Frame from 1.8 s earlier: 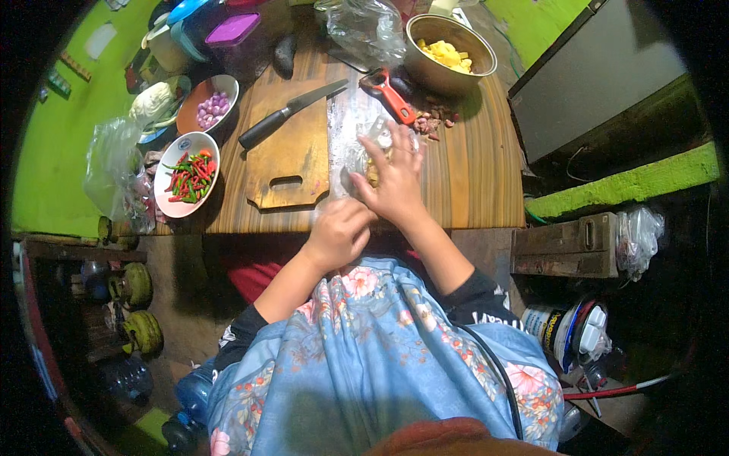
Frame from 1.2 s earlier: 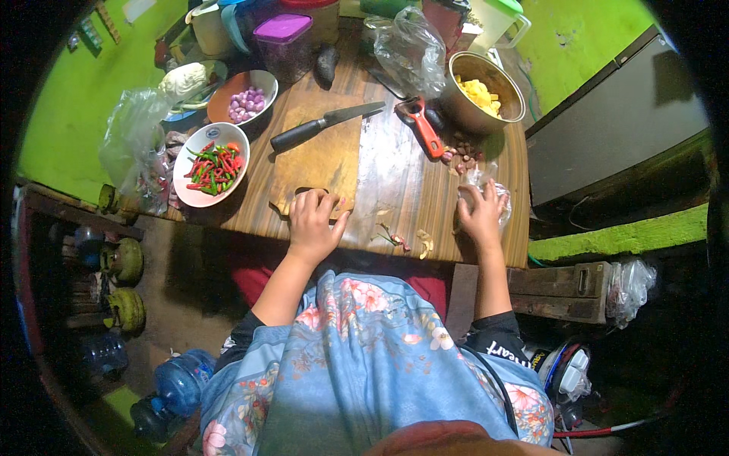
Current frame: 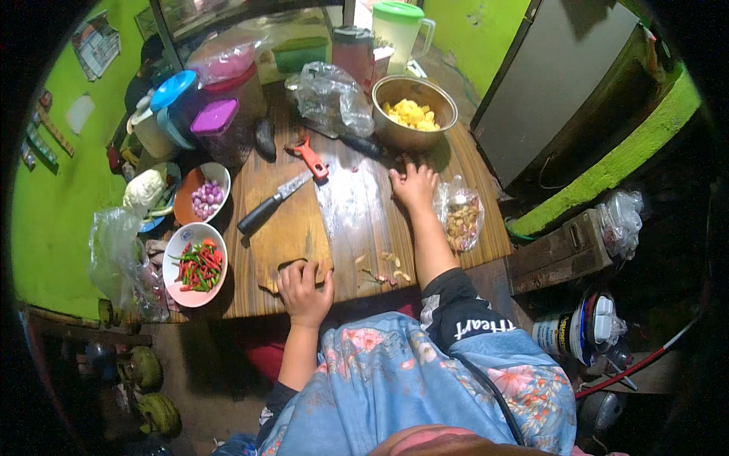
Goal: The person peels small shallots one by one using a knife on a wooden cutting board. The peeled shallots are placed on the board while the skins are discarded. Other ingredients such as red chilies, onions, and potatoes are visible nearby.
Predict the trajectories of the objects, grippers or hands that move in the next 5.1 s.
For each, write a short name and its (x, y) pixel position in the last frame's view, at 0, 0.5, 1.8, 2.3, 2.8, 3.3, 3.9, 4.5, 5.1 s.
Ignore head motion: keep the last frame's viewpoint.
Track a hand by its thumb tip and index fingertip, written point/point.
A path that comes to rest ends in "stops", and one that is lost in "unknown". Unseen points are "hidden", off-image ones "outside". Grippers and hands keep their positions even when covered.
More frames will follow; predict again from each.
black-handled knife: (277, 198) (277, 198) (330, 153) (333, 145) (340, 144) (343, 141) (347, 138) (351, 137) (308, 183)
bunch of unpeeled shallots: (412, 170) (330, 189) (345, 196) stops
small purple shallot: hidden hidden hidden hidden hidden hidden hidden (334, 180) (300, 191)
right hand: (393, 174)/(409, 165) (336, 189)/(334, 176) (347, 174)/(333, 156) (356, 173)/(343, 152) (358, 168)/(347, 150) (361, 167)/(348, 149) (355, 154)/(347, 146) (353, 157)/(353, 150) (324, 197)/(311, 181)

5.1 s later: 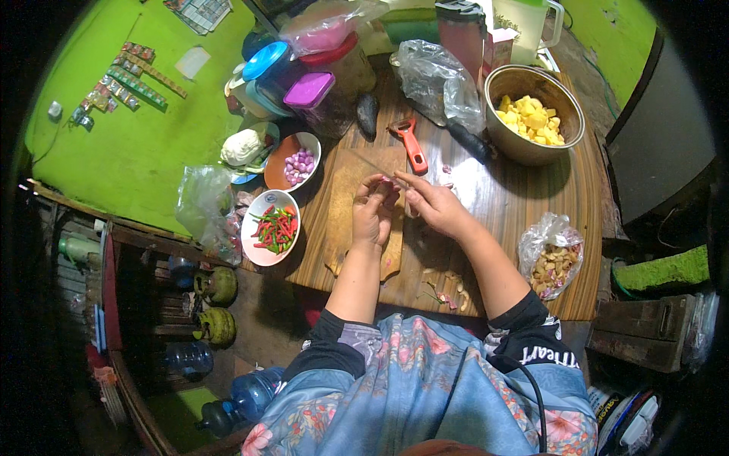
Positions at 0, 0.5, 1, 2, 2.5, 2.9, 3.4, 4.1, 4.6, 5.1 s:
black-handled knife: (393, 178) (391, 189) (396, 185) (417, 160) (392, 189) (400, 183) (456, 175) (434, 186) (457, 169) (451, 164)
small purple shallot: (387, 182) (385, 195) (391, 193) (395, 185) (385, 190) (397, 192) (388, 198) (402, 203) hidden hidden
left hand: (382, 188)/(378, 176) (389, 193)/(384, 179) (395, 193)/(390, 182) (393, 188)/(392, 176) (387, 189)/(386, 177) (397, 193)/(396, 182) (383, 188)/(386, 179) (420, 199)/(418, 183) (427, 238)/(429, 227) (432, 218)/(430, 210)
right hand: (407, 197)/(400, 175) (405, 201)/(399, 182) (406, 196)/(404, 183) (427, 173)/(420, 174) (406, 202)/(399, 180) (408, 194)/(407, 177) (453, 176)/(457, 165) (437, 194)/(432, 177) (451, 172)/(455, 160) (447, 172)/(451, 160)

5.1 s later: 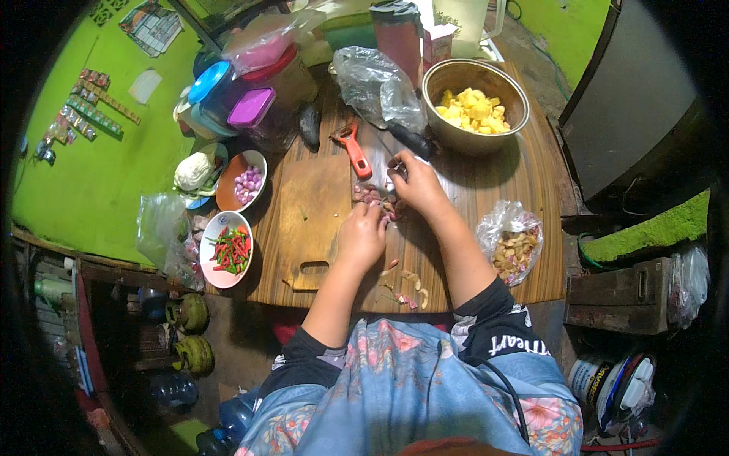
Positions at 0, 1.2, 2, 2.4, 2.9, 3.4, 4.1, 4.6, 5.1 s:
black-handled knife: (396, 165) (352, 194) (347, 195) (345, 194) (352, 183) (349, 184) (390, 153) (390, 148) (365, 176)
small purple shallot: hidden (348, 201) (340, 199) (340, 200) (347, 194) (350, 194) (395, 262) (395, 252) (343, 191)
left hand: (382, 222)/(380, 214) (351, 203)/(353, 192) (337, 193)/(337, 185) (340, 195)/(340, 188) (341, 196)/(344, 186) (345, 196)/(346, 188) (386, 301)/(387, 289) (397, 260)/(393, 253) (345, 187)/(345, 183)
right hand: (393, 174)/(396, 162) (361, 205)/(360, 186) (355, 206)/(348, 184) (353, 205)/(349, 186) (362, 191)/(356, 187) (358, 193)/(354, 190) (393, 153)/(389, 156) (393, 153)/(389, 153) (371, 181)/(368, 173)

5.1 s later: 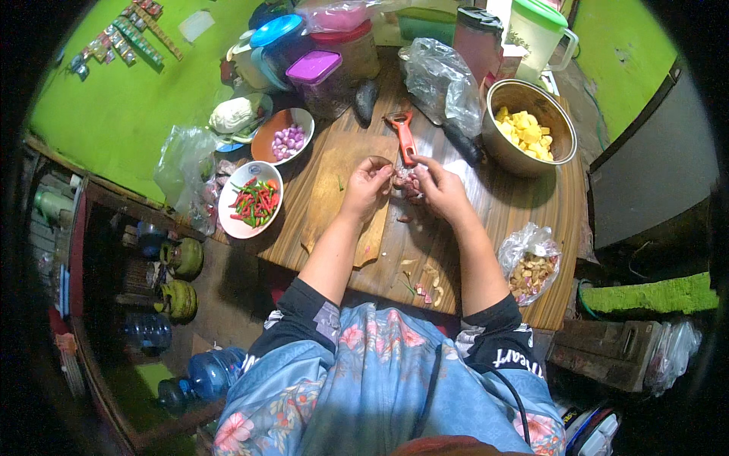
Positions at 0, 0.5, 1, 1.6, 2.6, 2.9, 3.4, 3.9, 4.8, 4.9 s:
black-handled knife: (412, 163) (391, 167) (395, 168) (394, 163) (399, 164) (398, 165) (398, 160) (388, 172) stops
small purple shallot: (387, 171) (380, 175) (390, 179) (383, 166) (373, 178) (377, 181) (382, 170) stops
left hand: (390, 167)/(390, 164) (386, 172)/(385, 167) (393, 183)/(394, 175) (377, 167)/(379, 161) (390, 174)/(389, 169) (394, 177)/(394, 172) (380, 169)/(384, 165) stops
right hand: (418, 169)/(414, 161) (402, 185)/(400, 168) (405, 183)/(405, 168) (404, 179)/(398, 164) (406, 177)/(403, 175) (407, 177)/(404, 175) (407, 176)/(399, 163) (398, 188)/(393, 166) (398, 182)/(391, 170) (397, 182)/(392, 169)

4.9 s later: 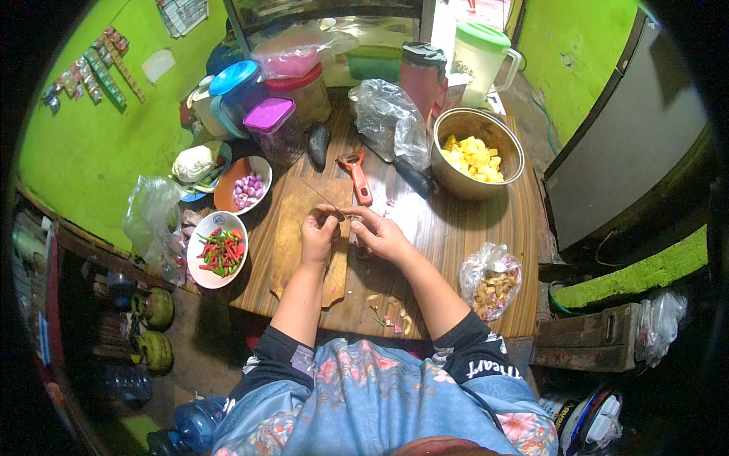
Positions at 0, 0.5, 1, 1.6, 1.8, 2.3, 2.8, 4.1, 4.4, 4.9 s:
black-handled knife: (341, 211) (350, 212) (352, 207) (356, 201) (383, 193) (402, 174) (378, 192) (360, 204) (362, 204) (377, 191)
small purple shallot: (334, 215) (338, 216) (341, 214) (335, 211) (260, 187) hidden hidden hidden hidden hidden
small purple shallot: hidden hidden hidden hidden hidden (372, 211) (356, 204) (354, 209) (354, 213) (358, 204)
left hand: (335, 215)/(334, 212) (338, 216)/(338, 211) (336, 215)/(341, 208) (329, 210)/(333, 209) (262, 185)/(265, 185) (365, 209)/(369, 203) (352, 203)/(352, 194) (354, 206)/(352, 201) (357, 207)/(357, 199) (356, 204)/(357, 197)
right hand: (353, 224)/(347, 211) (357, 220)/(349, 211) (360, 217)/(355, 206) (365, 211)/(359, 204) (383, 195)/(378, 189) (405, 181)/(398, 178) (383, 198)/(374, 195) (366, 216)/(364, 204) (367, 214)/(367, 205) (381, 202)/(376, 198)

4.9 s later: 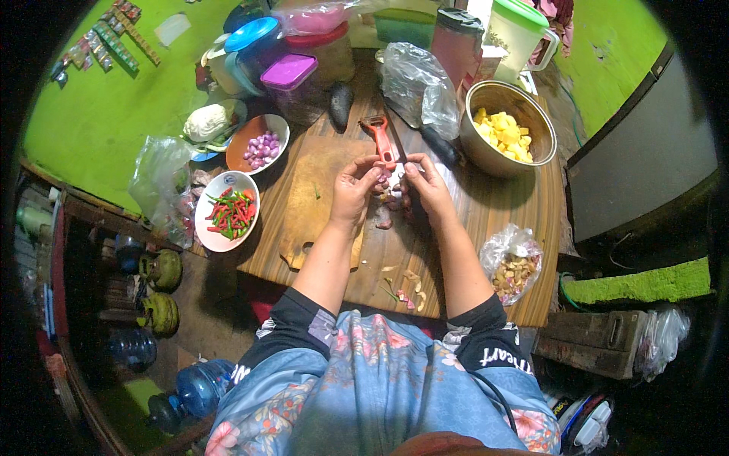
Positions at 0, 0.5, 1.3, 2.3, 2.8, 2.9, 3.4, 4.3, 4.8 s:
black-handled knife: (402, 156) (384, 169) (381, 164) (380, 159) (394, 157) (404, 151) (422, 141) (405, 157) (443, 144)
small purple shallot: (380, 169) (375, 171) (379, 170) (373, 168) (375, 164) (361, 160) (280, 140) hidden hidden
small purple shallot: hidden hidden hidden hidden hidden hidden hidden (379, 165) (412, 200)
left hand: (379, 169)/(381, 161) (374, 172)/(376, 163) (379, 170)/(382, 159) (372, 168)/(374, 160) (374, 166)/(372, 155) (358, 158)/(355, 150) (304, 142)/(303, 140) (378, 171)/(384, 163) (416, 210)/(414, 203)
right hand: (406, 168)/(400, 164) (390, 183)/(388, 165) (393, 183)/(387, 163) (392, 179)/(385, 166) (402, 173)/(395, 156) (410, 166)/(405, 151) (425, 154)/(419, 142) (409, 166)/(405, 154) (443, 151)/(434, 145)

